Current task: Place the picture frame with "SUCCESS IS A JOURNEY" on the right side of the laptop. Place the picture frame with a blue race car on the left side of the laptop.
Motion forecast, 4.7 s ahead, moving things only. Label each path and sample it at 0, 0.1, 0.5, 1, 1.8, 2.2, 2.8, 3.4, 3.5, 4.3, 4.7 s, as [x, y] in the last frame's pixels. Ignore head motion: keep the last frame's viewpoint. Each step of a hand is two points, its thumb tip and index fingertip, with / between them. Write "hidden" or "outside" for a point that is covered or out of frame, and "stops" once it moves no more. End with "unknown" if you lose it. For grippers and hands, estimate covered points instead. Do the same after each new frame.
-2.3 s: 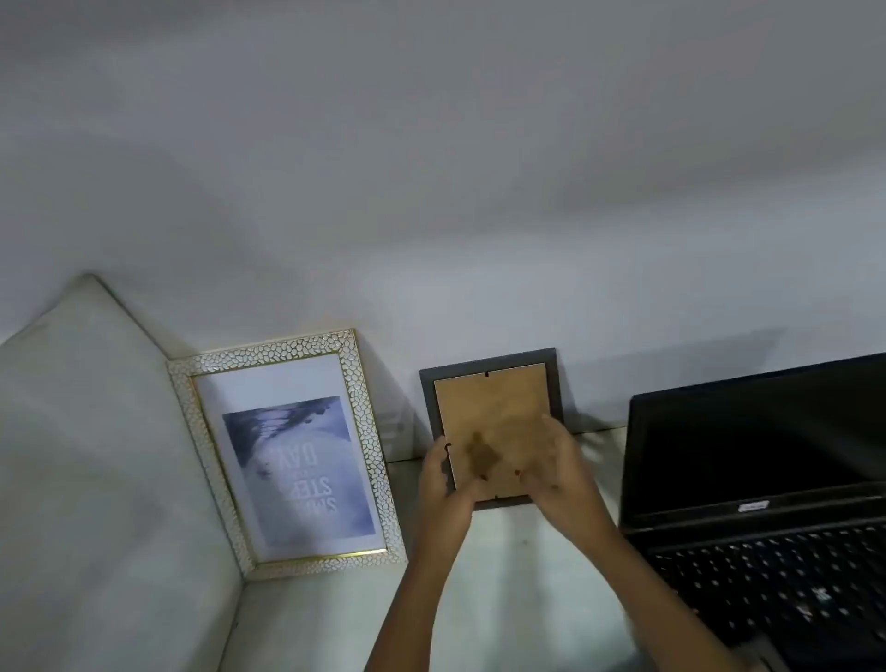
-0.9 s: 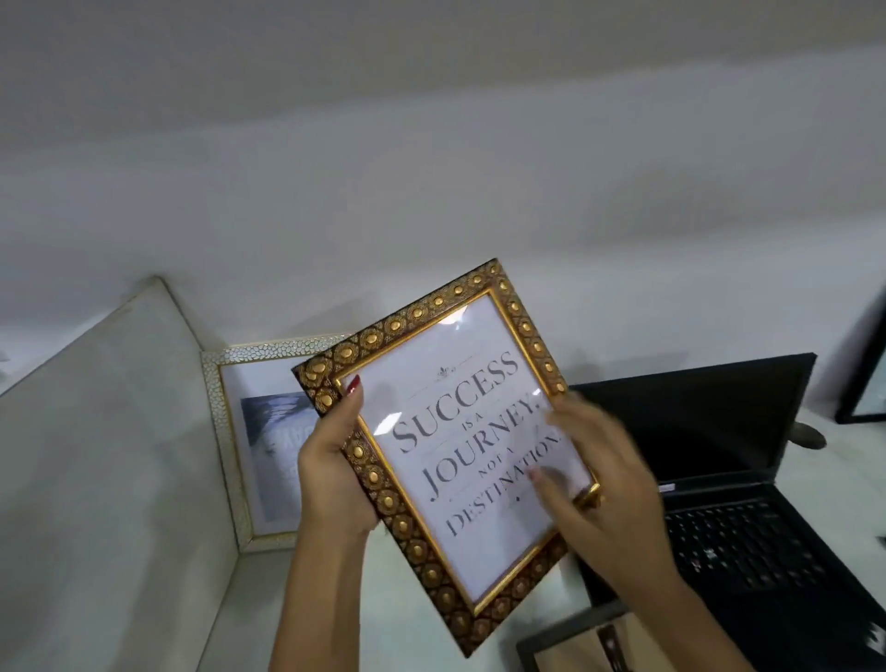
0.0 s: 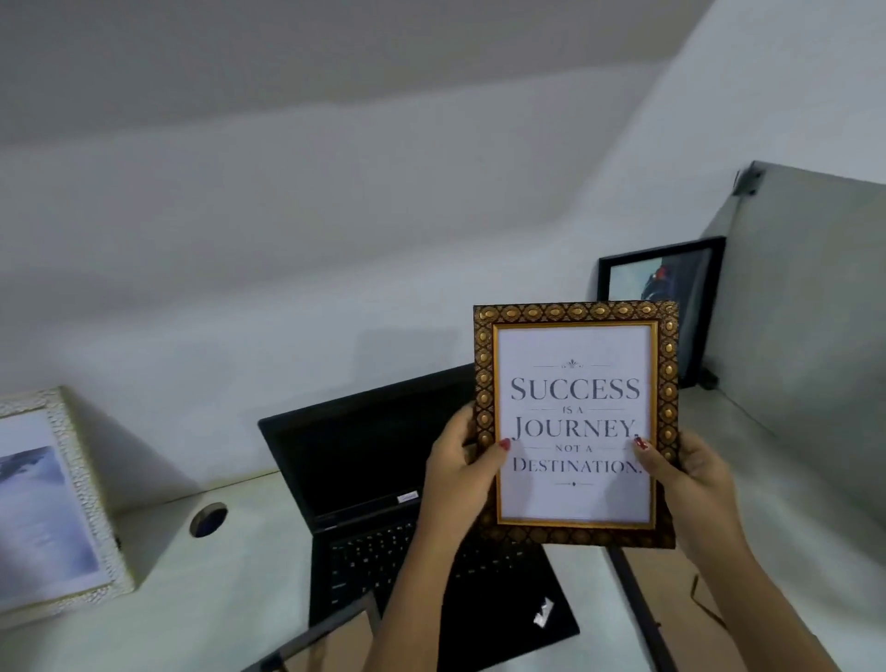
ornate gold "Success is a Journey" picture frame: [576, 424] [589, 405] [604, 377] [556, 375] [540, 368] [537, 369] stops
black picture frame with blue race car: [656, 288] [656, 288] [656, 288] [656, 288] [656, 288] [656, 288] [656, 288] [647, 316] [653, 313] [677, 362] [442, 429]
left hand: [514, 435]/[509, 399] [544, 425]/[539, 390] [582, 397]/[558, 376] [550, 375]/[517, 365] [543, 382]/[496, 366] [540, 385]/[488, 369] [617, 368]/[580, 336] [638, 338]/[593, 313] [639, 333]/[594, 308] [645, 353]/[595, 330] [311, 439]/[282, 411]
right hand: [634, 439]/[634, 425] [649, 423]/[649, 410] [651, 383]/[654, 369] [591, 380]/[596, 378] [582, 372]/[581, 362] [582, 373]/[581, 365] [664, 353]/[667, 341] [684, 324]/[698, 322] [702, 313]/[709, 322] [748, 382]/[745, 362] [524, 464]/[537, 497]

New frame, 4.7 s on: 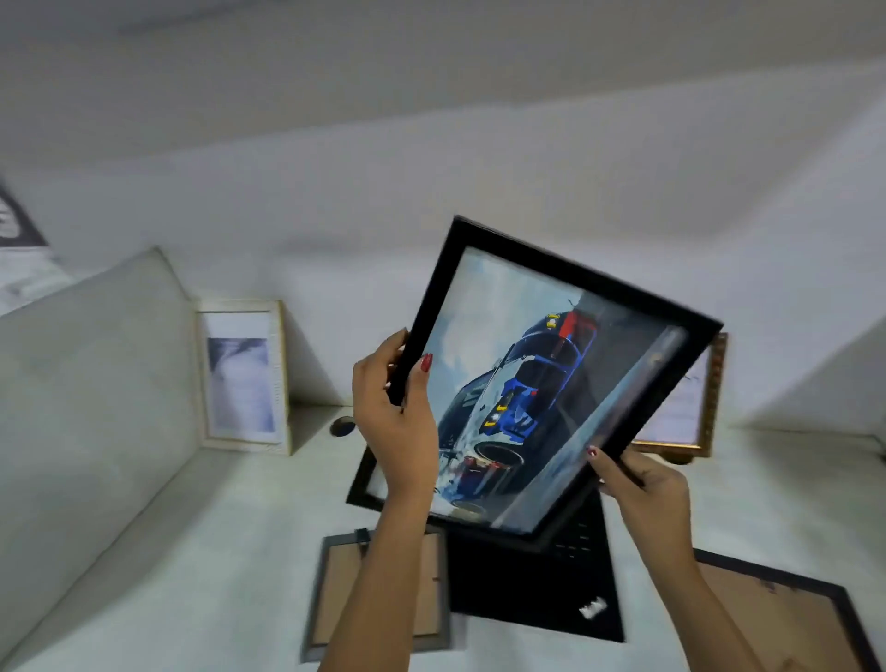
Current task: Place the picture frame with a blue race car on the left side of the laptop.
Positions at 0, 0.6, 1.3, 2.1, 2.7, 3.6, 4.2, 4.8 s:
black picture frame with blue race car: [526, 391] [213, 389] [266, 337] [319, 300] [325, 355] [320, 362] [322, 360] [328, 367]
left hand: [423, 357]/[409, 329] [226, 347]/[228, 331] [305, 309]/[309, 293] [283, 292]/[271, 257] [314, 360]/[320, 329] [323, 391]/[326, 353] [332, 407]/[333, 365] [329, 411]/[330, 368]
right hand: [593, 442]/[602, 482] [361, 409]/[379, 372] [326, 311]/[332, 309] [389, 287]/[395, 278] [381, 337]/[385, 336] [367, 347]/[370, 343] [364, 364]/[379, 329] [392, 370]/[396, 375]

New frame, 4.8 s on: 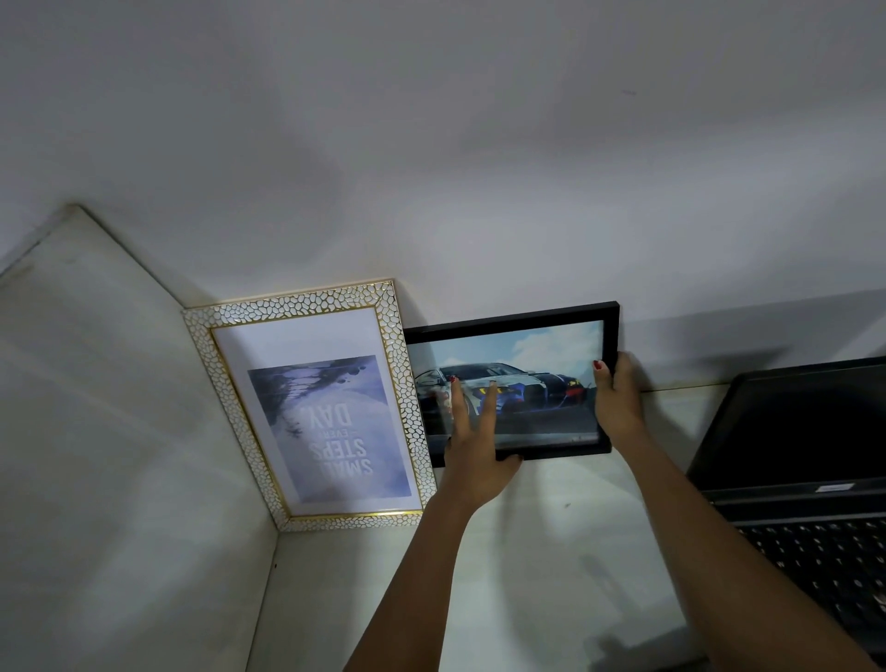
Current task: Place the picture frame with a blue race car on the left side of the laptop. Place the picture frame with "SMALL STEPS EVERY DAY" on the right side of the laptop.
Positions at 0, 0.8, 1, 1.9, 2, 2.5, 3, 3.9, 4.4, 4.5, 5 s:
black picture frame with blue race car: [509, 387] [481, 385] stops
white and gold "Small Steps Every Day" picture frame: [317, 413] [324, 415] [328, 427] outside outside hidden outside outside outside outside outside
left hand: [518, 455]/[491, 379] [343, 463]/[309, 430] [291, 481]/[256, 445] outside outside unknown
right hand: [600, 362]/[595, 364] [381, 418]/[396, 397] [393, 416]/[394, 406] outside outside unknown

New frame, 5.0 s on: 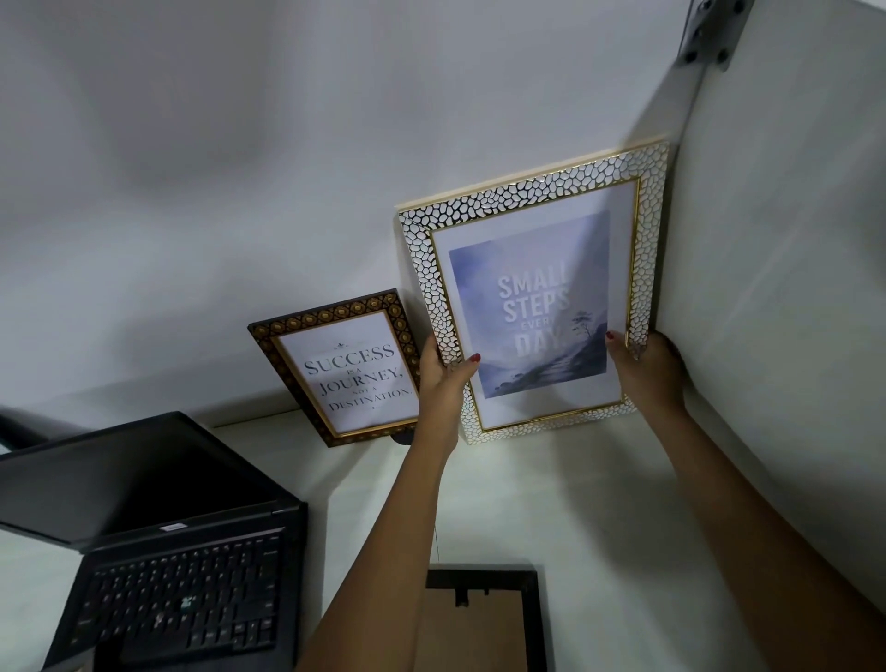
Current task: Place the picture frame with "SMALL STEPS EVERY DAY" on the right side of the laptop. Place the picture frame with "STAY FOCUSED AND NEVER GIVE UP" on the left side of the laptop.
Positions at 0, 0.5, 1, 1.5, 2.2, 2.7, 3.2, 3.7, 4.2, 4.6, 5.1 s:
brown "Stay Focused and Never Give Up" picture frame: [478, 630] [478, 630] [502, 624] [384, 565] outside outside outside outside outside outside outside
left hand: [480, 364]/[451, 328] [443, 590]/[424, 534] outside outside/[181, 652] outside outside outside outside outside outside outside
right hand: [609, 334]/[623, 338] [532, 566]/[553, 514] outside outside outside outside outside outside outside outside outside

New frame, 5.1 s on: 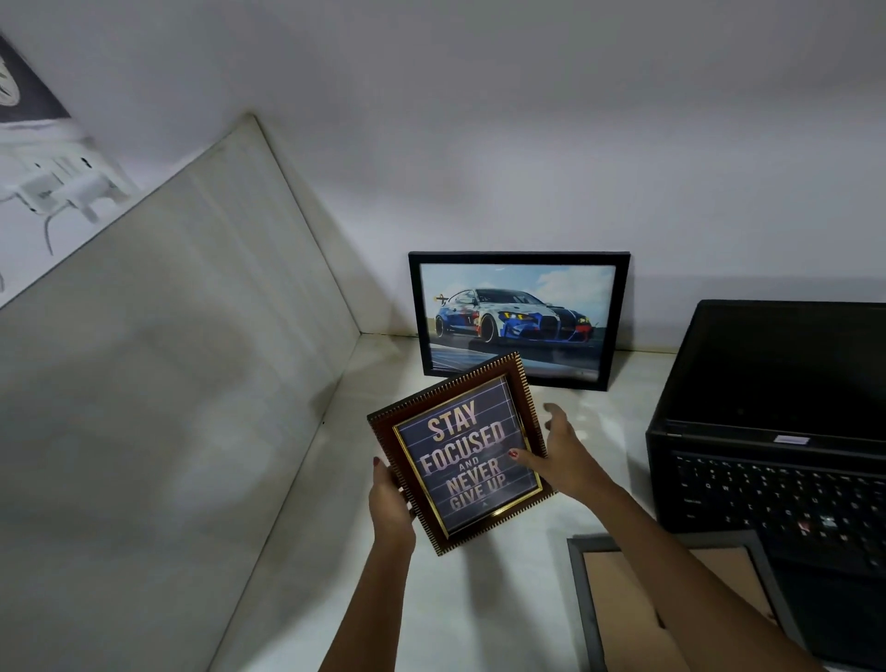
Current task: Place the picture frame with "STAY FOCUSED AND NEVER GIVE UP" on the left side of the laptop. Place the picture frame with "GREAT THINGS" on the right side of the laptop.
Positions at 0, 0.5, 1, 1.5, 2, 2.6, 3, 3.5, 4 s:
ornate gold "Great Things" picture frame: [678, 614] [678, 614] outside outside outside outside outside outside outside
left hand: [385, 464]/[409, 462] [474, 586]/[485, 587] [622, 613]/[626, 637] [749, 495]/[787, 530] outside outside outside outside outside
right hand: [513, 454]/[540, 413] [625, 571]/[615, 516] [662, 602]/[634, 563] outside outside outside outside outside outside

